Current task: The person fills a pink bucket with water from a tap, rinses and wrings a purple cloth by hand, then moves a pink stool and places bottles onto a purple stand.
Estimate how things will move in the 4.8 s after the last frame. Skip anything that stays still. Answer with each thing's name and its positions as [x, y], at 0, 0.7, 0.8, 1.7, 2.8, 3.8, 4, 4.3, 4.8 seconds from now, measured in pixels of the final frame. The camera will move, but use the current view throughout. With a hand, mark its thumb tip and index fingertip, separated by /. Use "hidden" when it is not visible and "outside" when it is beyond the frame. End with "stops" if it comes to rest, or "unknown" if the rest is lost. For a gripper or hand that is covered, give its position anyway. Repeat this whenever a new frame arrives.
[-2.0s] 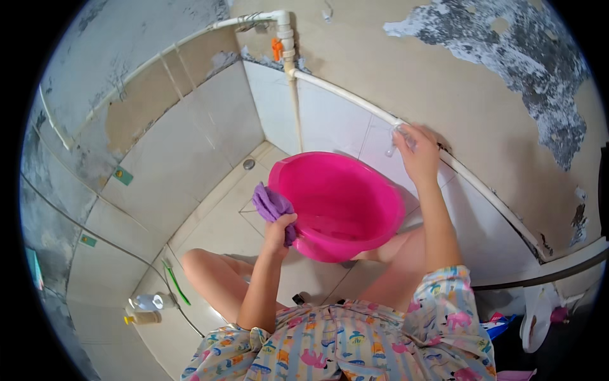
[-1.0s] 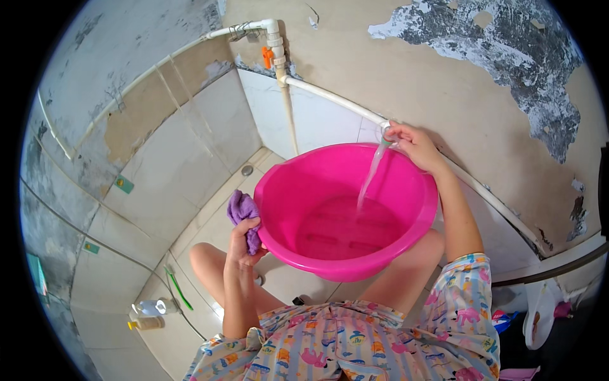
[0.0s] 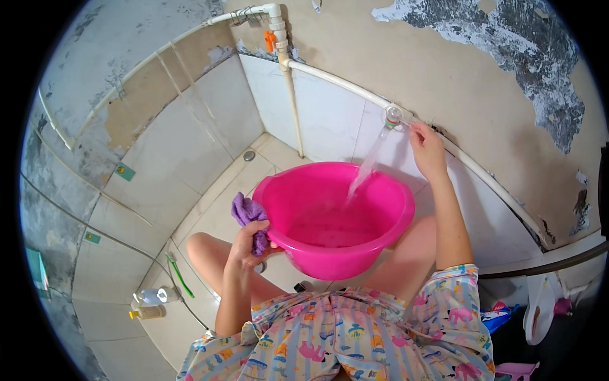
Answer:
pink plastic bucket: [334, 220] [318, 218] [313, 212] [268, 207] [265, 173] [262, 168] [260, 168] [255, 170] [252, 176]
purple cloth: [249, 215] [243, 217] [242, 213] [252, 232] [286, 218] [289, 216] [289, 216] [291, 217] [292, 220]
left hand: [265, 218]/[275, 222] [261, 220]/[270, 224] [260, 215]/[268, 218] [268, 222]/[270, 223] [299, 213]/[301, 215] [303, 212]/[305, 215] stops
right hand: [413, 130]/[413, 123] [401, 138]/[406, 127] [387, 137]/[394, 121] [308, 198]/[313, 202] [300, 158]/[305, 159] [298, 163]/[303, 158] [293, 166]/[298, 158] [287, 173]/[290, 166] [278, 190]/[280, 185]

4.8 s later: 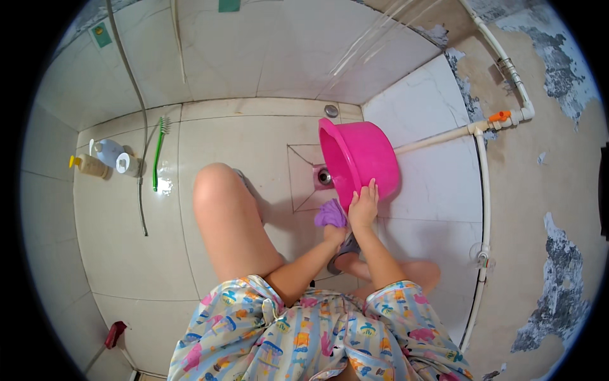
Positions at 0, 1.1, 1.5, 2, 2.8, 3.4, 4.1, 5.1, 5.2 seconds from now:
pink plastic bucket: [359, 164] [425, 267] [439, 273] [440, 303] [388, 279] [396, 283] [396, 283] [361, 249] [362, 251]
purple cloth: [330, 215] [392, 201] [414, 199] [419, 216] [396, 259] [388, 239] [397, 241] [386, 258] [387, 262]
clear plastic tap handle: [482, 258] [489, 259] [490, 260] [491, 262] [491, 262] [491, 262] [492, 265] stops
left hand: [345, 223]/[344, 224] [399, 215]/[397, 217] [420, 204]/[419, 213] [423, 230]/[420, 232] [406, 253]/[405, 251] [398, 246]/[398, 243] [403, 251]/[403, 247] [388, 246]/[393, 246] [387, 247]/[393, 249]
right hand: [357, 190]/[363, 189] [485, 255]/[493, 250] [484, 265]/[490, 253] [428, 294]/[420, 288] [379, 279]/[381, 280] [415, 258]/[420, 259] [485, 267]/[489, 262] [381, 265]/[382, 265] [387, 263]/[385, 261]

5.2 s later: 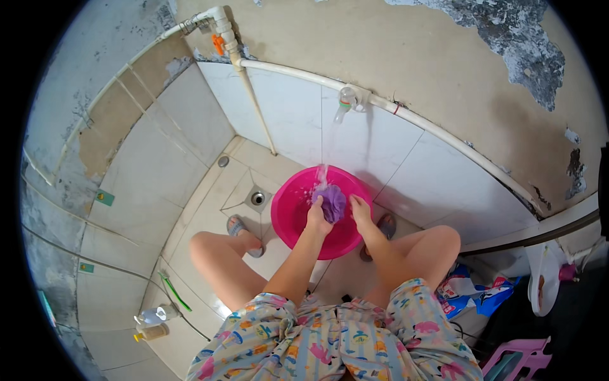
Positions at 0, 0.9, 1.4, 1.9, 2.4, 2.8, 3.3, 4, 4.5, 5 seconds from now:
purple cloth: [330, 202] [314, 184] [316, 194] [319, 200] [321, 196] [311, 189] [307, 187] [321, 188] [311, 190] [318, 182]
left hand: [312, 195]/[321, 189] [303, 182]/[315, 175] [304, 190]/[315, 194] [295, 202]/[303, 199] [285, 197]/[292, 188] [286, 187]/[299, 172] [300, 188]/[306, 180] [306, 193]/[314, 192] [311, 189]/[297, 184] [314, 180]/[307, 178]
right hand: [344, 199]/[347, 198] [310, 187]/[314, 178] [315, 185]/[316, 189] [328, 175]/[325, 175] [339, 179]/[331, 171] [324, 171]/[317, 184] [306, 195]/[302, 179] [310, 183]/[312, 186] [315, 175]/[315, 182] [316, 170]/[312, 172]

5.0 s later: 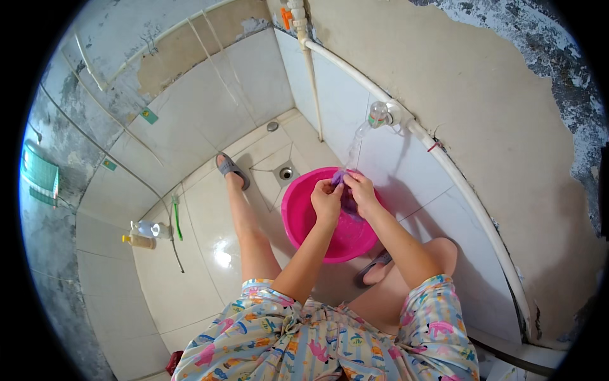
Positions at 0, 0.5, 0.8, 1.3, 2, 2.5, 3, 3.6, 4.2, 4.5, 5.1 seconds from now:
purple cloth: [342, 186] [341, 189] [346, 195] [337, 198] [345, 196] [344, 187] [351, 182] [334, 194] [338, 196] [332, 191] [323, 188]
left hand: [338, 182]/[333, 177] [338, 171]/[331, 172] [340, 172]/[340, 174] [324, 172]/[324, 174] [335, 171]/[325, 167] [340, 169]/[343, 169] [321, 165]/[329, 164] [320, 192]/[317, 178] [322, 160]/[336, 170] [335, 165]/[339, 166] [325, 175]/[338, 175]
right hand: [345, 174]/[342, 174] [346, 177]/[346, 171] [347, 177]/[349, 168] [358, 170]/[360, 165] [351, 178]/[362, 178] [349, 168]/[350, 167] [371, 162]/[369, 165] [352, 170]/[343, 168] [336, 166]/[338, 177] [341, 177]/[337, 174] [319, 185]/[326, 184]

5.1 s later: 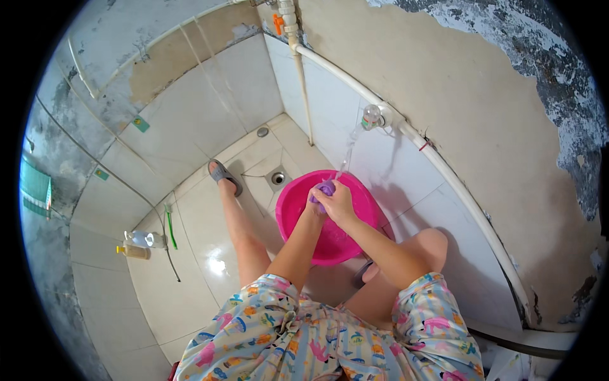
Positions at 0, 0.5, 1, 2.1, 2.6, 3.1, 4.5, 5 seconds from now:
purple cloth: [324, 190] [337, 188] [354, 182] [344, 193] [339, 217] [345, 200] [338, 195] [334, 195]
left hand: [325, 178]/[337, 178] [324, 170]/[342, 173] [336, 173]/[348, 180] [346, 173]/[344, 174] [335, 163]/[341, 168] [343, 169]/[347, 174] [336, 160]/[340, 166] [325, 157]/[331, 161]
right hand: [321, 187]/[327, 186] [331, 184]/[335, 177] [343, 173]/[348, 179] [345, 178]/[349, 170] [345, 165]/[345, 170] [352, 155]/[350, 167] [346, 184]/[342, 179] [344, 169]/[337, 168]

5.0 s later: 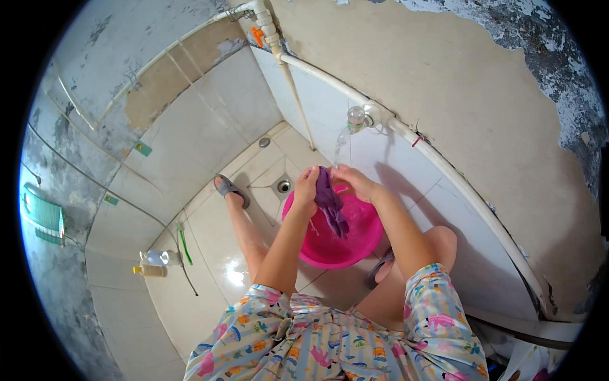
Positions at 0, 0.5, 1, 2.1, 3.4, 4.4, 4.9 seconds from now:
purple cloth: [329, 200] [333, 191] [350, 201] [325, 192] [332, 193] [334, 198] [338, 193]
left hand: [315, 163]/[322, 166] [319, 167]/[327, 168] [337, 162]/[343, 167] [317, 184]/[331, 180] [308, 189]/[311, 195] [323, 180]/[327, 179] [331, 189]/[338, 195]
right hand: [336, 172]/[330, 172] [341, 165]/[338, 165] [343, 161]/[342, 168] [313, 197]/[327, 187] [338, 174]/[348, 178] [337, 183]/[345, 190] [346, 159]/[339, 161]

